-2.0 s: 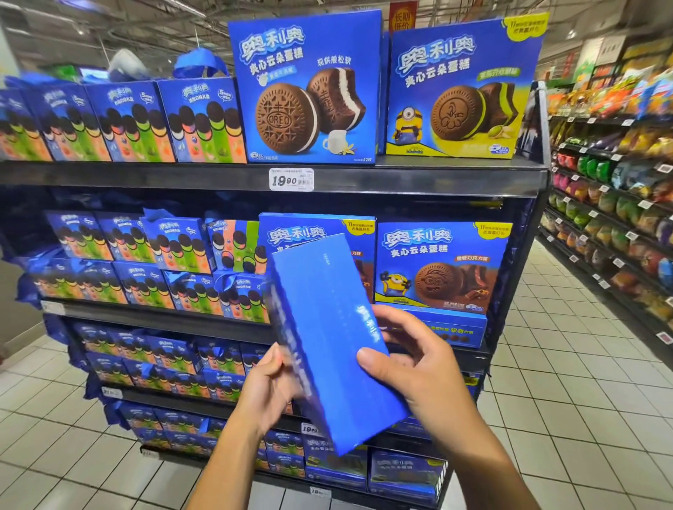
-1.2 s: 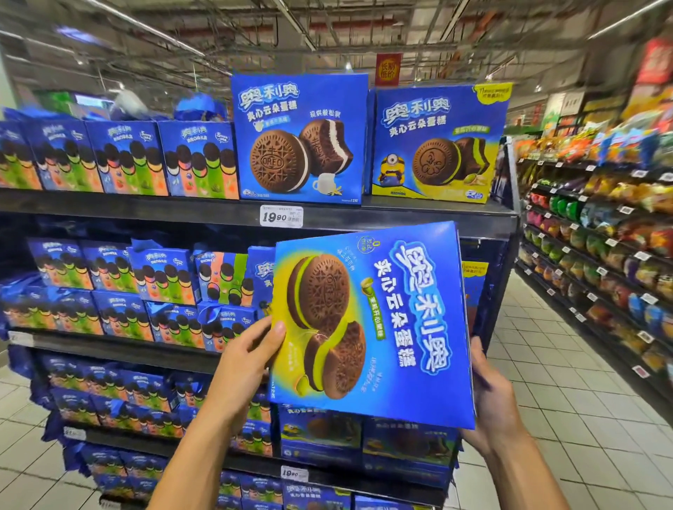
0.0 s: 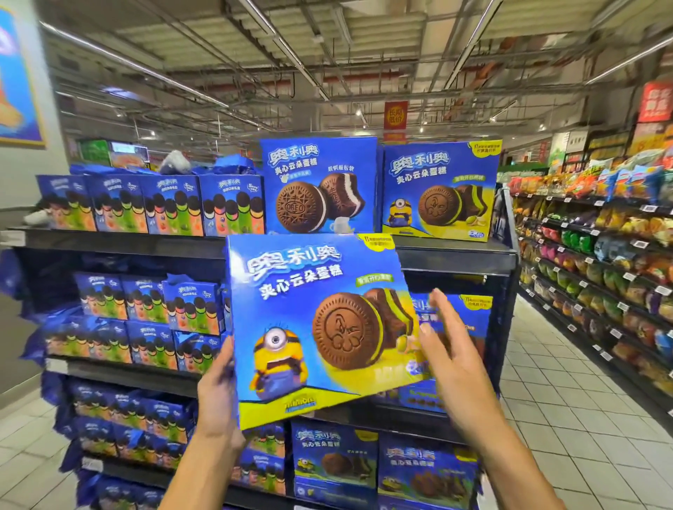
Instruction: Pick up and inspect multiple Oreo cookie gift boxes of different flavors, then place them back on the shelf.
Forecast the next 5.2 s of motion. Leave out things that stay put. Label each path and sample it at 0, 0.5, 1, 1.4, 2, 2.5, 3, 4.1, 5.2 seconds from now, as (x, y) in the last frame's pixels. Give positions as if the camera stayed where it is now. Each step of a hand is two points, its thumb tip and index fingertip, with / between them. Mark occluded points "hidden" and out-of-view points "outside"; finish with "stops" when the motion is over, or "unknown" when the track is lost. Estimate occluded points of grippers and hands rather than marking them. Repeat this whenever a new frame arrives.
blue and yellow pistachio Oreo box: (324, 324) (335, 320) (457, 221) (473, 188) (457, 193) (450, 192) (442, 193) (443, 202) (443, 202)
blue and brown orange-chocolate Oreo box: (454, 328) (454, 328) (454, 328) (454, 328) (454, 328) (454, 328) (454, 328) (459, 320) (472, 349)
left hand: (249, 331)/(289, 315) (249, 309)/(287, 297) (372, 252)/(374, 234) (398, 217)/(396, 202) (396, 215)/(384, 202) (408, 229)/(394, 195) (401, 231)/(388, 200) (393, 314)/(388, 280) (398, 360)/(372, 320)
right hand: (417, 323)/(426, 289) (412, 319)/(409, 290) (536, 236)/(540, 215) (530, 206)/(546, 186) (501, 204)/(515, 187) (488, 216)/(499, 193) (481, 219)/(498, 198) (465, 322)/(471, 291) (486, 355)/(493, 317)

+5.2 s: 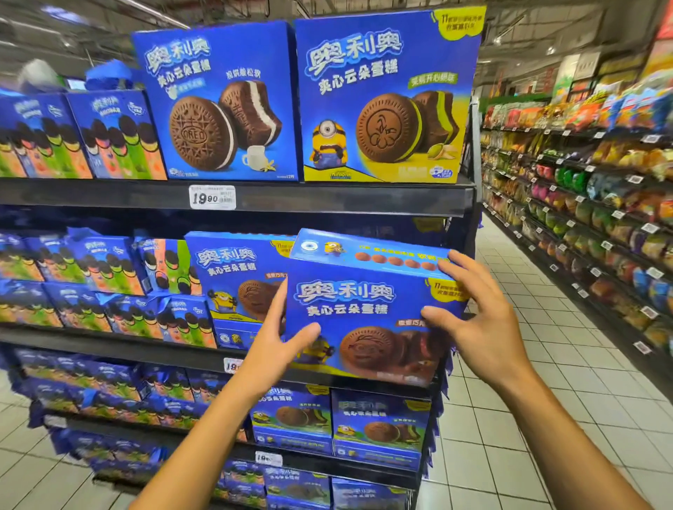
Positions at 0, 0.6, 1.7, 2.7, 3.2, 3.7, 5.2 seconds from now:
blue and brown orange-chocolate Oreo box: (373, 319) (307, 382) (256, 381) (288, 378) (303, 357) (294, 357) (264, 374)
left hand: (319, 323)/(293, 276) (228, 369)/(235, 343) (144, 379)/(174, 354) (180, 397)/(194, 366) (193, 392)/(196, 343) (218, 403)/(221, 350) (176, 399)/(190, 360)
right hand: (425, 313)/(436, 268) (367, 368)/(386, 336) (300, 400)/(313, 372) (361, 394)/(352, 375) (364, 397)/(346, 386) (337, 398)/(320, 395) (329, 384)/(333, 362)

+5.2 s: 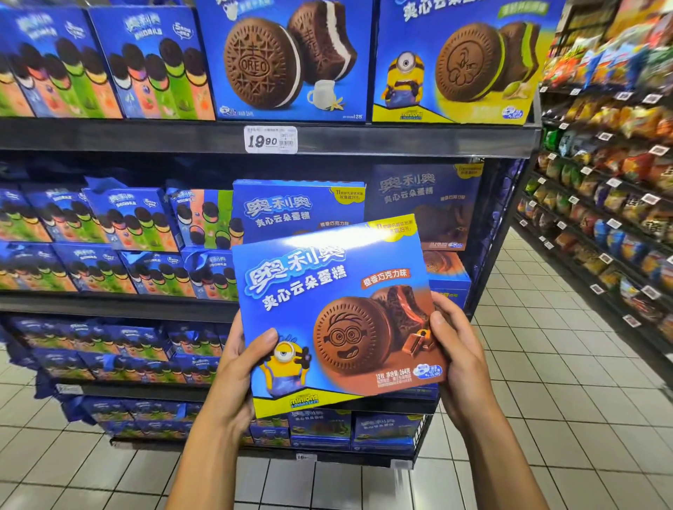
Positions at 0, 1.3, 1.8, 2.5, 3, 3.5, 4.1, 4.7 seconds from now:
blue and brown orange-chocolate Oreo box: (340, 315) (322, 322) (311, 327) (296, 338) (299, 336) (333, 322) (339, 324) (356, 335)
left hand: (275, 340)/(272, 305) (246, 348)/(255, 326) (244, 341)/(266, 336) (203, 345)/(226, 330) (209, 352)/(220, 336) (338, 354)/(324, 318) (273, 360)/(293, 344) (276, 374)/(308, 361)
right hand: (428, 315)/(423, 297) (412, 324)/(396, 306) (392, 324)/(363, 332) (366, 342)/(351, 339) (378, 344)/(355, 349) (346, 348)/(366, 320) (428, 344)/(426, 321) (451, 342)/(430, 325)

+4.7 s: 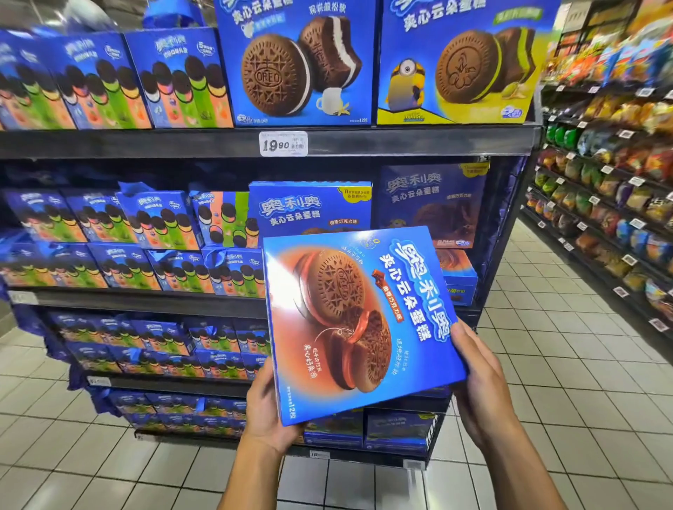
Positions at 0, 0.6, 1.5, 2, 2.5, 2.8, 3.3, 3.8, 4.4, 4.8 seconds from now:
blue and brown orange-chocolate Oreo box: (361, 322) (371, 333) (378, 309) (387, 313) (388, 315) (381, 321) (368, 322) (370, 327) (381, 309) (392, 298)
left hand: (287, 354)/(317, 345) (319, 423)/(330, 376) (349, 410)/(338, 361) (340, 413)/(329, 346) (333, 414)/(325, 345) (328, 388)/(322, 334) (263, 315)/(304, 315) (265, 315)/(308, 313) (295, 287)/(326, 296) (308, 271)/(334, 285)
right hand: (451, 328)/(432, 313) (451, 284)/(435, 274) (449, 275)/(436, 262) (456, 307)/(449, 272) (459, 314)/(454, 277) (454, 295)/(443, 288) (457, 303)/(435, 290) (467, 324)/(430, 310) (469, 282)/(430, 290) (482, 274)/(438, 280)

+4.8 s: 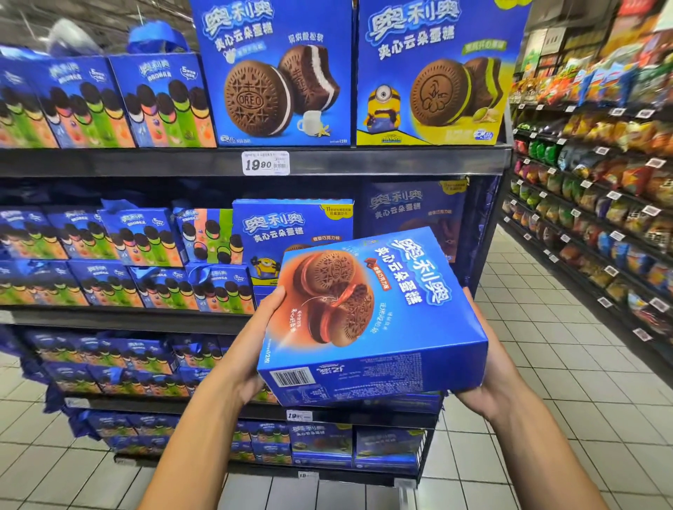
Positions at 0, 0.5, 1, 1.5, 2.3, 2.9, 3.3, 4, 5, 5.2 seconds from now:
blue and brown orange-chocolate Oreo box: (370, 315) (403, 308) (372, 317) (363, 325) (359, 317) (321, 320) (324, 326) (405, 292) (426, 255) (424, 250)
left hand: (287, 289)/(314, 302) (355, 294)/(356, 292) (329, 320)/(349, 317) (278, 322)/(316, 309) (275, 318)/(289, 301) (251, 324)/(265, 310) (263, 332)/(269, 315) (354, 296)/(343, 272) (374, 270)/(372, 247) (375, 263)/(368, 245)
right hand: (456, 291)/(415, 297) (441, 302)/(425, 290) (396, 319)/(385, 288) (441, 308)/(435, 292) (437, 314)/(412, 308) (395, 313)/(390, 302) (405, 328)/(404, 314) (479, 295)/(471, 297) (481, 256)/(471, 251) (478, 249)/(470, 241)

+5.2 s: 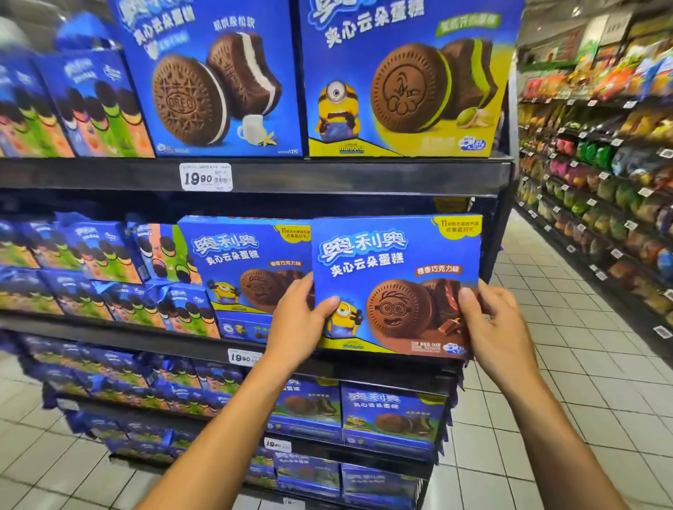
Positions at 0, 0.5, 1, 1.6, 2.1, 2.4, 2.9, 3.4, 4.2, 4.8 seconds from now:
blue and brown orange-chocolate Oreo box: (394, 287) (389, 279) (392, 277) (447, 275) stops
blue and green matcha Oreo box: (307, 403) (307, 403) (307, 403) (307, 403) (307, 403) (307, 403) (307, 403) (307, 393) (277, 443) (271, 422)
left hand: (335, 299)/(331, 275) (341, 294)/(327, 280) (341, 290)/(326, 270) (320, 316)/(317, 299) (243, 385)/(251, 381) (232, 404)/(238, 398) (257, 374)/(255, 374) (253, 370)/(250, 374) (210, 414)/(213, 420) (148, 401)/(165, 359)
right hand: (465, 290)/(459, 277) (460, 291)/(457, 283) (459, 289)/(469, 279) (462, 316)/(476, 302) (382, 383)/(380, 383) (335, 407)/(333, 403) (329, 406)/(337, 395) (333, 415)/(340, 404) (298, 435)/(308, 421) (299, 383)/(321, 380)

